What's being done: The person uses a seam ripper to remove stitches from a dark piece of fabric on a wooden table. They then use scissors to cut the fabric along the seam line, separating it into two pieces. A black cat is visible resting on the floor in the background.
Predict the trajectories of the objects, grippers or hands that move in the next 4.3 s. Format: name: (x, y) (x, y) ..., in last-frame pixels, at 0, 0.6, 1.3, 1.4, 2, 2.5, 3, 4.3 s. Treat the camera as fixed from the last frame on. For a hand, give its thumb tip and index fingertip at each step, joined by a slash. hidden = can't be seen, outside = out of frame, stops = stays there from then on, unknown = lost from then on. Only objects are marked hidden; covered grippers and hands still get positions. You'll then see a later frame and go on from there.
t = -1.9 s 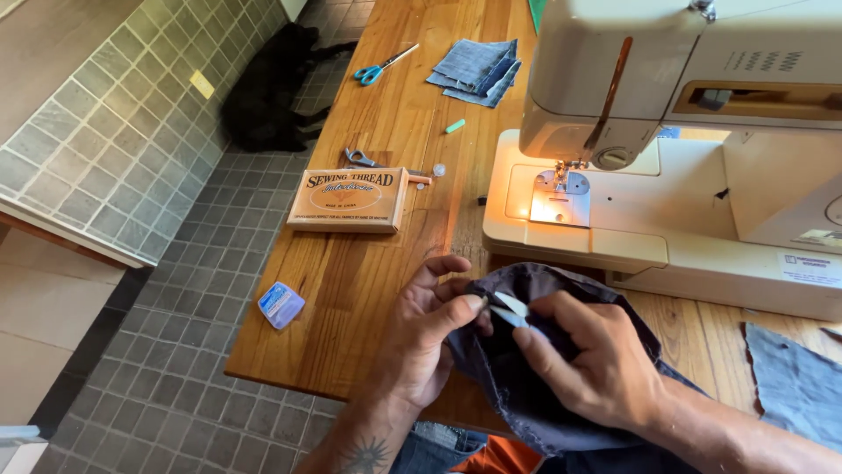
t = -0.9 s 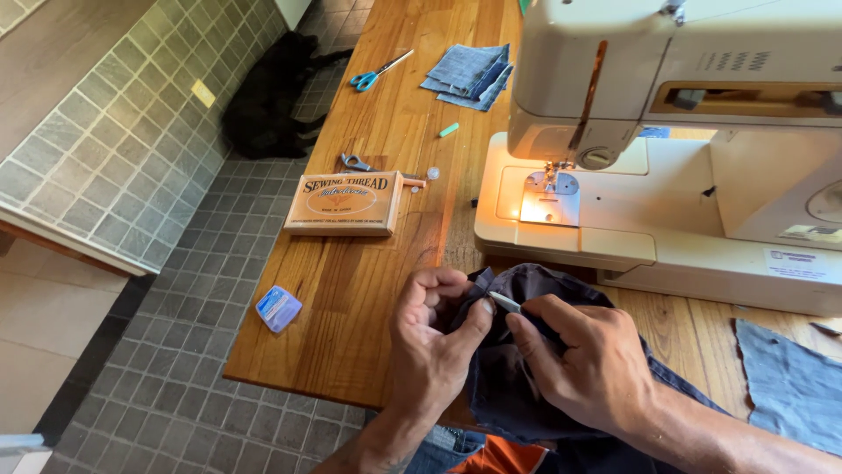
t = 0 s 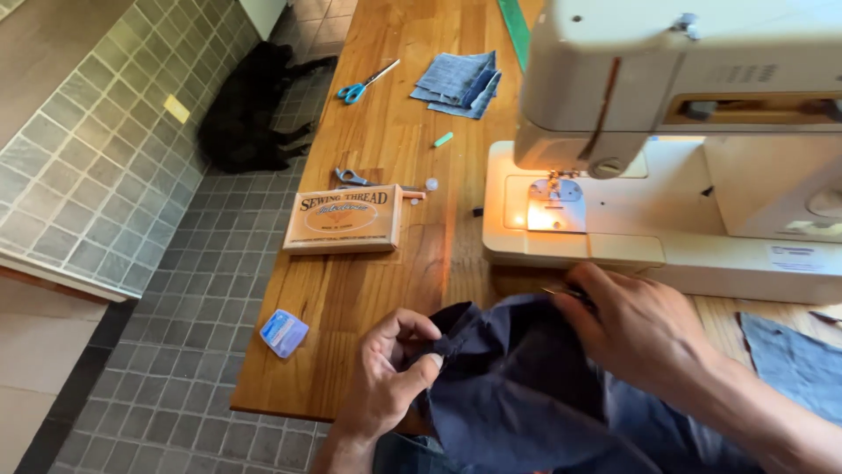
dark navy fabric piece: (526, 388) (493, 355) (449, 324) (443, 320) (495, 372) (601, 406) (657, 446) (595, 450)
dark blue thread snips: (576, 296) hidden hidden hidden hidden (611, 324) stops
teal-handled scissors: (364, 84) (364, 84) (349, 91) (361, 94) (419, 203) (532, 411) (594, 473) (599, 416)
right hand: (558, 301)/(580, 297) (433, 231)/(429, 238) (345, 103)/(355, 101) (366, 110)/(366, 101) (341, 165)/(348, 155) (536, 447)/(536, 459) outside/(576, 463) (605, 472)/(589, 411)

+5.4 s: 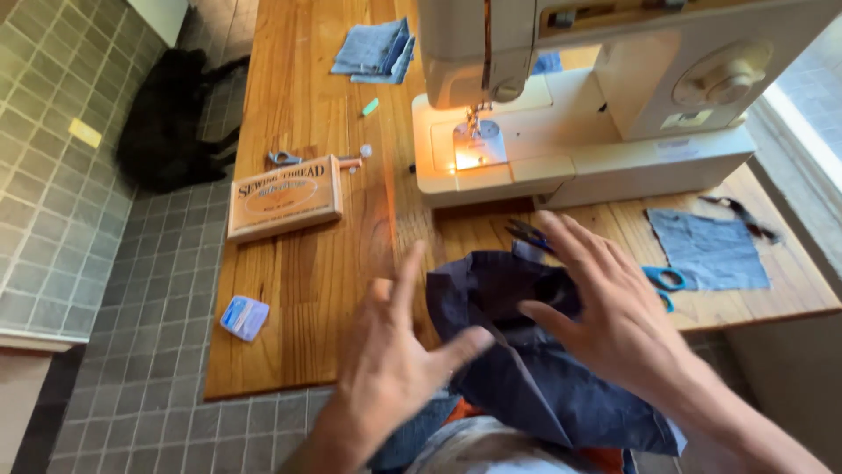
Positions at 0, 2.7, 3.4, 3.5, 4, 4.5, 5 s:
dark navy fabric piece: (539, 355) (525, 265) (416, 373) (422, 364) (601, 242) (506, 401) (534, 331)
left hand: (482, 334)/(421, 248) (280, 199)/(281, 201) (467, 276)/(501, 271) (461, 277)/(434, 208) (482, 360)/(467, 339) (392, 399)/(504, 352) (358, 308)/(349, 304)
right hand: (532, 305)/(544, 221) (768, 170)/(749, 149) (452, 317)/(451, 182) (470, 261)/(490, 272) (725, 228)/(739, 218) (639, 231)/(629, 218) (672, 221)/(687, 214)

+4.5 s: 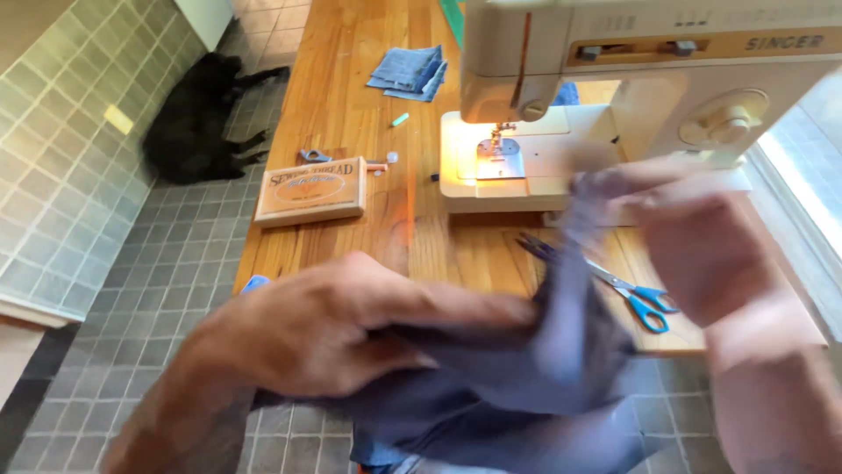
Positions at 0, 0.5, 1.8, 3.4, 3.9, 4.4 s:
dark navy fabric piece: (513, 375) (537, 334) (546, 294) (459, 275) (430, 277) (402, 279)
dark blue thread snips: (537, 248) (537, 248) (537, 248) (537, 248) (537, 248) (540, 229)
teal-handled scissors: (629, 292) (629, 292) (629, 292) (629, 292) (650, 289) (634, 221)
white Singer sewing machine: (618, 99) (618, 99) (600, 75) (565, 27) stops
left hand: (418, 348)/(526, 307) (377, 289)/(368, 286) (483, 195)/(434, 140) (384, 221)/(399, 227) unknown
right hand: (647, 233)/(640, 220) (676, 244)/(690, 239) (680, 193)/(690, 156) (653, 273)/(662, 260) (612, 282)/(626, 273) (555, 233)/(563, 226)

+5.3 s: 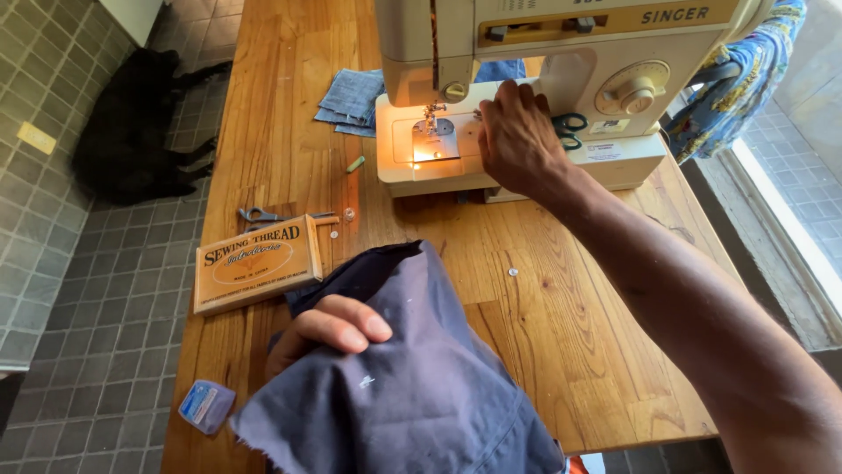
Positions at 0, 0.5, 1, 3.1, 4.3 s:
dark navy fabric piece: (408, 375) (426, 382) (439, 369) (515, 314) (485, 291)
dark blue thread snips: (504, 188) (495, 135) stops
teal-handled scissors: (550, 128) (530, 147) stops
left hand: (317, 374)/(356, 349) (391, 321)/(416, 319) (458, 321)/(487, 327) (427, 344)/(422, 273) (450, 395)/(431, 302)
right hand: (488, 125)/(494, 125) (505, 272)/(503, 243) (507, 204)/(514, 221) (753, 310)/(716, 292) (658, 337)/(675, 260)

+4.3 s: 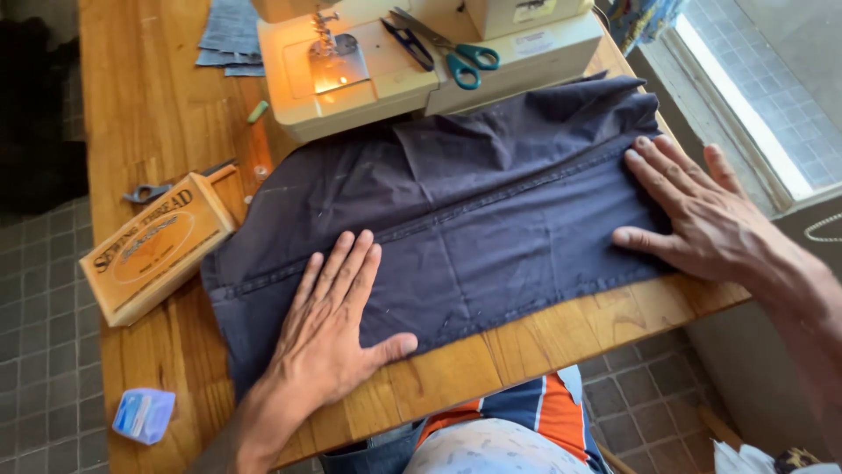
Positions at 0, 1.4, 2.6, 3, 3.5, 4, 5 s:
dark navy fabric piece: (441, 224) (461, 211) (470, 243) (462, 244) (463, 241) (470, 240) (428, 263)
left hand: (412, 339)/(374, 246) (431, 328)/(387, 240) (374, 288)/(366, 266) (367, 258)/(359, 262) (357, 260)/(352, 252) (297, 309)/(273, 298) (204, 321)/(207, 292)
right hand: (617, 235)/(628, 150) (441, 313)/(424, 230) (504, 247)/(500, 233) (472, 227)/(473, 221) (479, 212)/(488, 207) (533, 198)/(538, 194) (484, 59)/(482, 46)

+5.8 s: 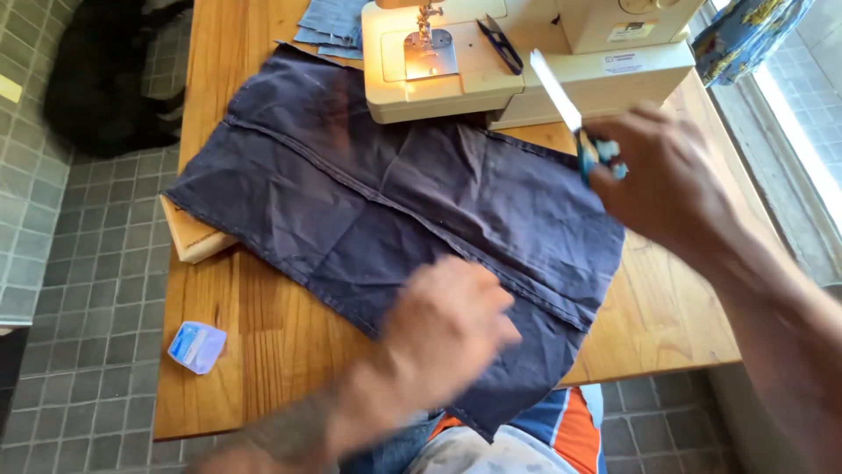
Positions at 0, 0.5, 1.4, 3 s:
dark navy fabric piece: (401, 217) (410, 251) (381, 293) (397, 291)
teal-handled scissors: (580, 132) (570, 325) (519, 368) outside
left hand: (510, 329)/(496, 295) (420, 385)/(454, 377) (428, 434)/(477, 417) (454, 444)/(464, 463)
right hand: (598, 174)/(582, 132) (588, 374)/(572, 322) (524, 419)/(523, 367) outside

